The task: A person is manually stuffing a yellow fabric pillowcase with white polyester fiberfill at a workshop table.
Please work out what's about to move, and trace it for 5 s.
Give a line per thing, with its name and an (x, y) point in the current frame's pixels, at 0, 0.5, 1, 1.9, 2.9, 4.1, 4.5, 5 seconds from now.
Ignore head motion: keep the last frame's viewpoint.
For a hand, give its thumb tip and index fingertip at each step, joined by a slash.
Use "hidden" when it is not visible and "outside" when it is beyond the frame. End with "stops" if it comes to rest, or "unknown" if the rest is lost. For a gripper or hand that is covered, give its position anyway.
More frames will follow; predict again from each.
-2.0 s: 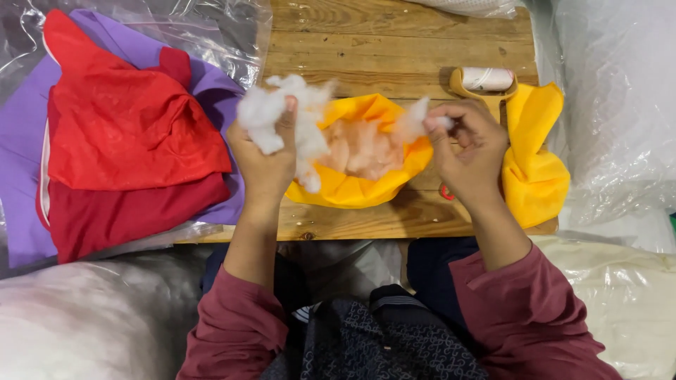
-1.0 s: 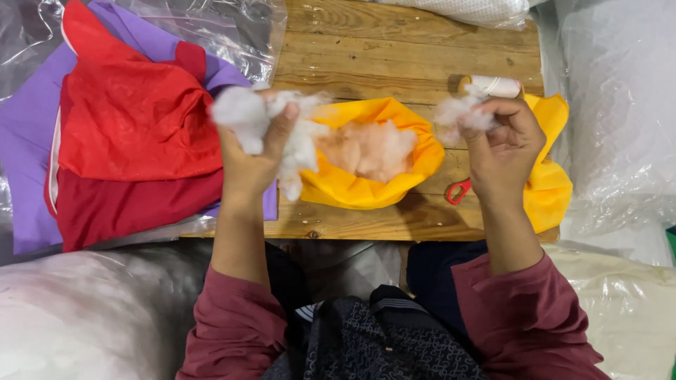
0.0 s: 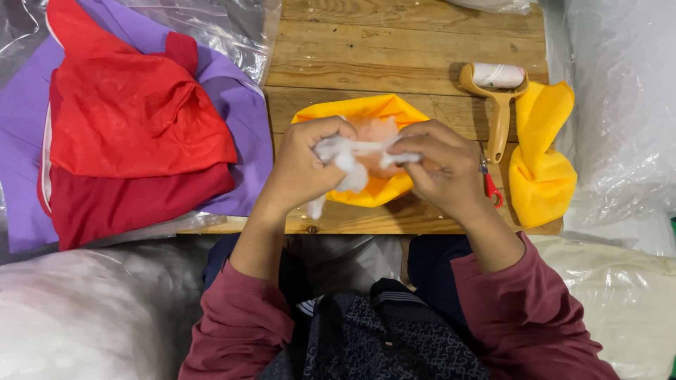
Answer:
white fiberfill clump: (342, 161) (310, 137) (346, 171) (342, 167) (342, 154) (337, 151) (357, 162) (278, 132)
left hand: (349, 158)/(354, 148) (318, 123)/(321, 109) (343, 162)/(353, 142) (338, 157)/(357, 130) (350, 161)/(349, 128) (349, 163)/(353, 139) (374, 188)/(375, 146) (299, 128)/(278, 124)
right hand: (406, 153)/(390, 152) (348, 165)/(344, 133) (358, 178)/(355, 173) (407, 148)/(394, 138) (374, 152)/(375, 144) (368, 164)/(365, 154) (374, 187)/(399, 139) (437, 115)/(451, 111)

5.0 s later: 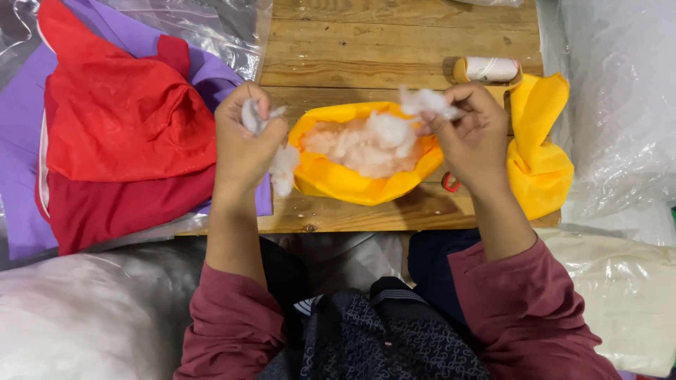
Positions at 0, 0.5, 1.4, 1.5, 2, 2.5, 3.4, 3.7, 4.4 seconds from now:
white fiberfill clump: (266, 133) (322, 139) (339, 153) (338, 150) (302, 135) (366, 140) (358, 160) (310, 151) (374, 160)
left hand: (287, 128)/(266, 125) (336, 140)/(344, 130) (352, 157)/(362, 143) (342, 154)/(356, 140) (310, 141)/(322, 121) (359, 154)/(364, 134) (349, 184)/(345, 148) (329, 149)/(324, 103) (411, 170)/(399, 127)
right hand: (425, 110)/(439, 106) (431, 120)/(433, 116) (382, 146)/(375, 153) (386, 146)/(379, 151) (445, 121)/(443, 110) (381, 156)/(371, 154) (381, 168)/(377, 144) (383, 166)/(379, 158) (389, 158)/(387, 150)

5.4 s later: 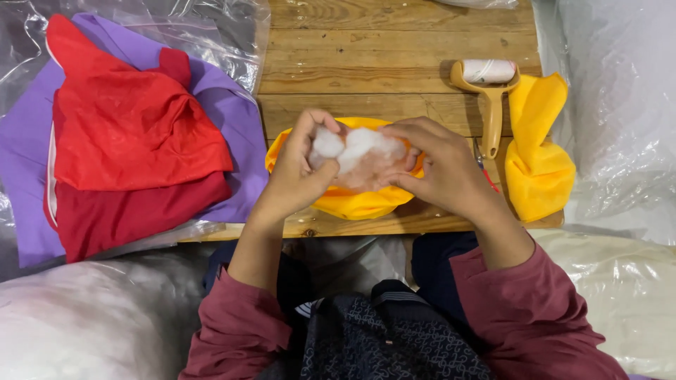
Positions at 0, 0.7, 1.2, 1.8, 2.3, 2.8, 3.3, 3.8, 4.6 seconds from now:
yellow zippered pillowcase: (353, 167) (353, 167) (353, 167) (353, 167) (353, 167) (364, 159) (370, 150) (382, 150) (366, 145)
white fiberfill clump: (353, 149) (407, 129) (363, 159) (365, 150) (362, 171) hidden hidden hidden hidden
left hand: (331, 166)/(339, 129) (335, 164)/(347, 148) (353, 163)/(359, 153) (349, 175)/(354, 160) (337, 147)/(328, 142) (298, 144)/(304, 124) (323, 131)/(315, 91) (331, 155)/(332, 144) (305, 146)/(308, 108)
right hand: (387, 177)/(384, 128) (436, 121)/(446, 118) (408, 149)/(406, 147) (365, 179)/(368, 174) (400, 162)/(393, 155) (447, 138)/(442, 151) (420, 134)/(429, 125) (447, 139)/(427, 118) (443, 140)/(441, 121)

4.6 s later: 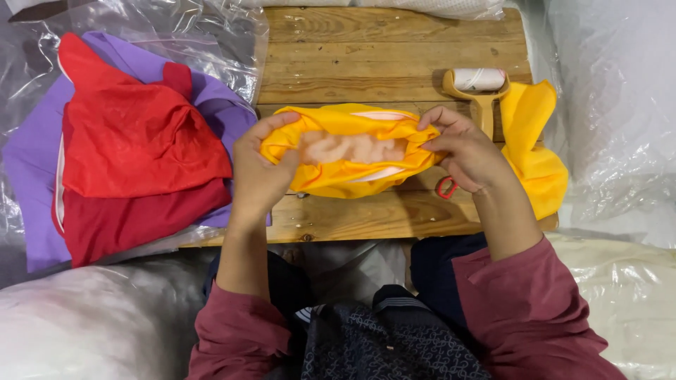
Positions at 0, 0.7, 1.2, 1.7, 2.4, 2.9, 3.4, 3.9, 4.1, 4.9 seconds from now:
white fiberfill clump: hidden hidden hidden hidden outside outside (307, 174) (356, 121) (350, 126) (347, 137)
left hand: (293, 153)/(294, 116) (337, 173)/(336, 138) (289, 136)/(303, 133) outside outside outside (236, 344)/(124, 217) (385, 113)/(377, 100) (359, 115)/(352, 102) (362, 145)/(358, 111)
right hand: (429, 144)/(426, 126) (369, 200)/(359, 177) (384, 138)/(376, 132) (225, 269)/(203, 275) outside outside (306, 188)/(287, 156) (367, 157)/(361, 138) (378, 155)/(388, 121) (395, 142)/(390, 149)

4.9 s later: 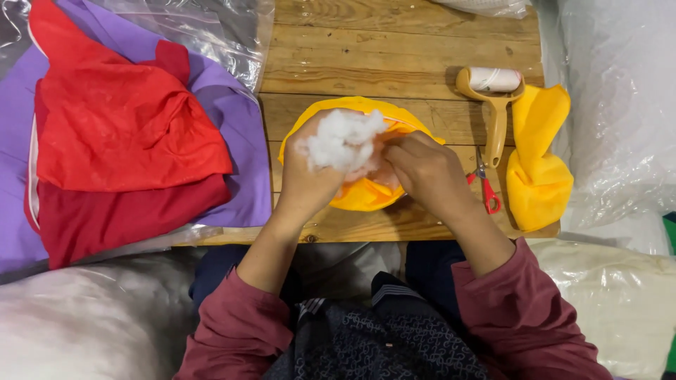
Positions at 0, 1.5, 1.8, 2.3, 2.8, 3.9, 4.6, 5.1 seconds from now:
white fiberfill clump: (342, 141) (343, 150) (309, 141) (301, 125) (365, 169) (369, 176) (309, 139) (353, 166)
left hand: (358, 150)/(355, 115) (385, 158)/(364, 132) (359, 151)/(342, 129) (348, 119)/(326, 103) (387, 175)/(379, 154) (381, 173)/(377, 156) (334, 131)/(319, 101) (369, 170)/(365, 151)
right hand: (392, 149)/(386, 155) (382, 159)/(376, 152) (416, 145)/(410, 146) (389, 154)/(385, 159) (403, 158)/(395, 156) (380, 186)/(372, 151) (409, 151)/(412, 132) (388, 164)/(393, 120)

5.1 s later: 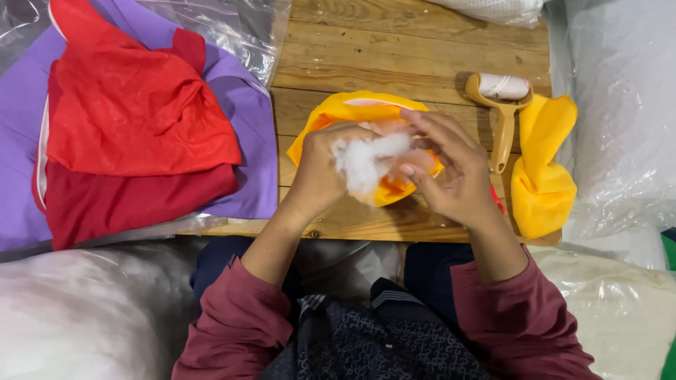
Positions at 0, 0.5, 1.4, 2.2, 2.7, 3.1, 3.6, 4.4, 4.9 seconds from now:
yellow zippered pillowcase: (365, 146) (365, 146) (365, 146) (382, 151) (406, 147) stops
white fiberfill clump: (365, 161) (336, 159) (324, 136) (320, 135) (370, 154) (393, 156) (367, 137) (347, 137) (357, 140)
left hand: (380, 166)/(378, 147) (362, 155)/(364, 141) (332, 149)/(329, 130) (323, 146)/(334, 122) (394, 158)/(378, 107) (382, 155)/(403, 145) (359, 160)/(368, 100) (342, 143)/(346, 123) (348, 150)/(344, 99)
right hand: (400, 162)/(410, 118) (446, 134)/(442, 130) (385, 160)/(381, 148) (422, 152)/(420, 126) (405, 175)/(431, 132) (427, 149)/(422, 138) (414, 148)/(408, 153) (464, 133)/(463, 139) (378, 157)/(391, 146)

